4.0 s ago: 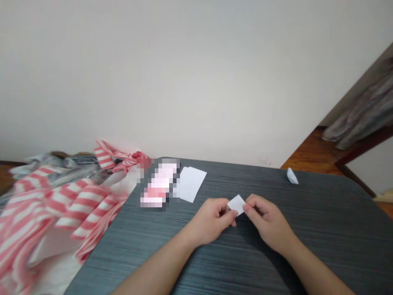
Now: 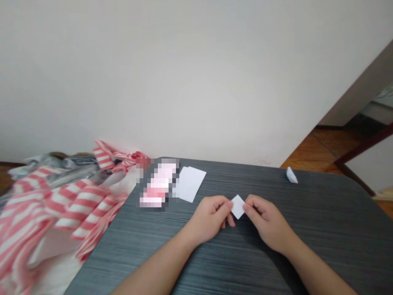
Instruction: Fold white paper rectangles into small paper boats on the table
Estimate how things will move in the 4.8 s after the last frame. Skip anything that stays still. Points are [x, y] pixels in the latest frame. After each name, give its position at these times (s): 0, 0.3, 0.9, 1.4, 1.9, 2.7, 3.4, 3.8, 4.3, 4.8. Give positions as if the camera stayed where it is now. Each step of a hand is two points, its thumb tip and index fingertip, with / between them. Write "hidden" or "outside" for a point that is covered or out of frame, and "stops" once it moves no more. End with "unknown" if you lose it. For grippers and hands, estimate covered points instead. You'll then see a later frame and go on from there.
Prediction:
left hand: [234, 203]/[234, 219] [236, 203]/[236, 214] [235, 203]/[234, 218] [234, 205]/[231, 222] [239, 214]/[242, 215] [239, 212]/[238, 214] [236, 208]/[236, 217] [238, 213]/[239, 215] [236, 211]/[238, 217] [236, 210]/[238, 218]
right hand: [244, 206]/[248, 218] [242, 209]/[248, 221] [241, 219]/[237, 219] [241, 213]/[239, 219] [244, 207]/[244, 213] [245, 207]/[244, 213] stops

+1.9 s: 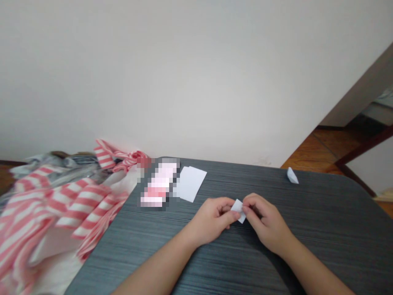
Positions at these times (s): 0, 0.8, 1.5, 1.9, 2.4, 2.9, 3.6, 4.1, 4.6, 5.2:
left hand: [240, 214]/[243, 216] [239, 213]/[239, 215] [237, 209]/[237, 218] [239, 213]/[239, 216] [237, 211]/[238, 218] [237, 210]/[238, 219] [239, 210]/[240, 220] [236, 206]/[235, 219] [236, 206]/[233, 220] [235, 206]/[232, 220]
right hand: [245, 208]/[244, 213] [246, 208]/[245, 214] [246, 207]/[246, 213] [247, 205]/[247, 211] [247, 206]/[247, 213] [247, 206]/[246, 211] [243, 210]/[240, 207] [240, 212]/[240, 218] [240, 210]/[241, 220] [241, 210]/[243, 225]

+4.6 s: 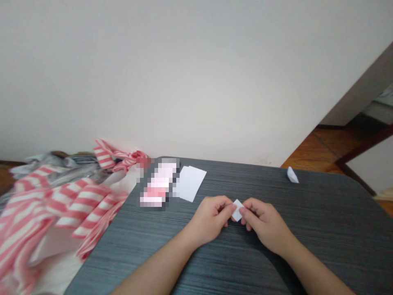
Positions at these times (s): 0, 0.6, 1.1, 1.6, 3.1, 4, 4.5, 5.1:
right hand: [240, 210]/[241, 220] [241, 210]/[243, 224] [239, 213]/[244, 228] [239, 213]/[245, 227] [241, 206]/[244, 218] [241, 209]/[244, 221] [240, 211]/[244, 222] [240, 212]/[244, 224]

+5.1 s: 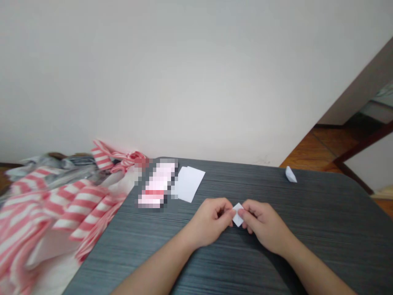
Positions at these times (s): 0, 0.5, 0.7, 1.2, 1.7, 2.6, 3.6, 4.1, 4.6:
folded white paper: [238, 215] [236, 213] [236, 214] [234, 219] [234, 222] [236, 212] [236, 208] stops
left hand: [235, 212]/[232, 223] [234, 209]/[230, 222] [235, 210]/[230, 222] [235, 210]/[230, 225] [236, 210]/[233, 222] [234, 205]/[232, 218] [231, 203]/[226, 219] [230, 203]/[226, 219] [230, 199]/[226, 216]
right hand: [239, 212]/[243, 225] [239, 211]/[243, 225] [240, 211]/[245, 226] [237, 214]/[241, 228] [239, 215]/[243, 229] [242, 209]/[244, 221] [243, 208]/[246, 220] [243, 206]/[247, 219] [246, 204]/[247, 218]

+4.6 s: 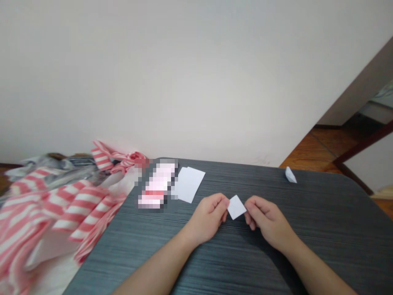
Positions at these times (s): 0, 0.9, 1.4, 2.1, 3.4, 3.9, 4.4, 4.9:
folded white paper: [236, 207] [239, 212] [239, 219] [236, 212] [235, 207] stops
left hand: [230, 199]/[226, 216] [236, 209]/[233, 226] [237, 211]/[235, 225] [237, 209]/[236, 219] [235, 205]/[236, 222] [236, 212]/[236, 224] [236, 209]/[235, 226] [235, 207]/[235, 224]
right hand: [246, 204]/[247, 218] [245, 207]/[244, 214] [241, 210]/[237, 209] [239, 212]/[235, 209] [241, 211]/[240, 218] [242, 210]/[241, 216] [240, 211]/[239, 213] [240, 211]/[238, 214]

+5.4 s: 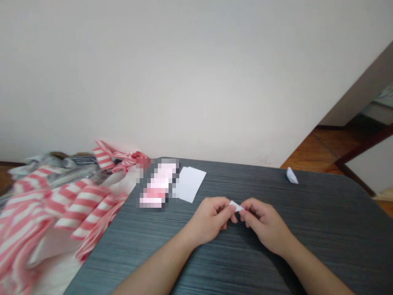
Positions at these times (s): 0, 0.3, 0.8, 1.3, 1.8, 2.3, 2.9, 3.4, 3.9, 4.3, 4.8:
left hand: [236, 207]/[236, 222] [236, 207]/[236, 222] [236, 205]/[235, 222] [236, 207]/[236, 222] [237, 209]/[237, 223] [236, 208]/[236, 217] [236, 207]/[236, 214] [233, 204]/[233, 214] [235, 204]/[232, 211] [236, 207]/[233, 218] [237, 209]/[234, 221]
right hand: [241, 212]/[241, 220] [241, 213]/[242, 221] [244, 212]/[241, 216] [242, 212]/[244, 219] [241, 213]/[243, 222] [245, 208]/[247, 217] [246, 207]/[248, 216] [246, 206]/[248, 215] [246, 207]/[248, 216] [244, 208]/[246, 218] [242, 210]/[245, 221]

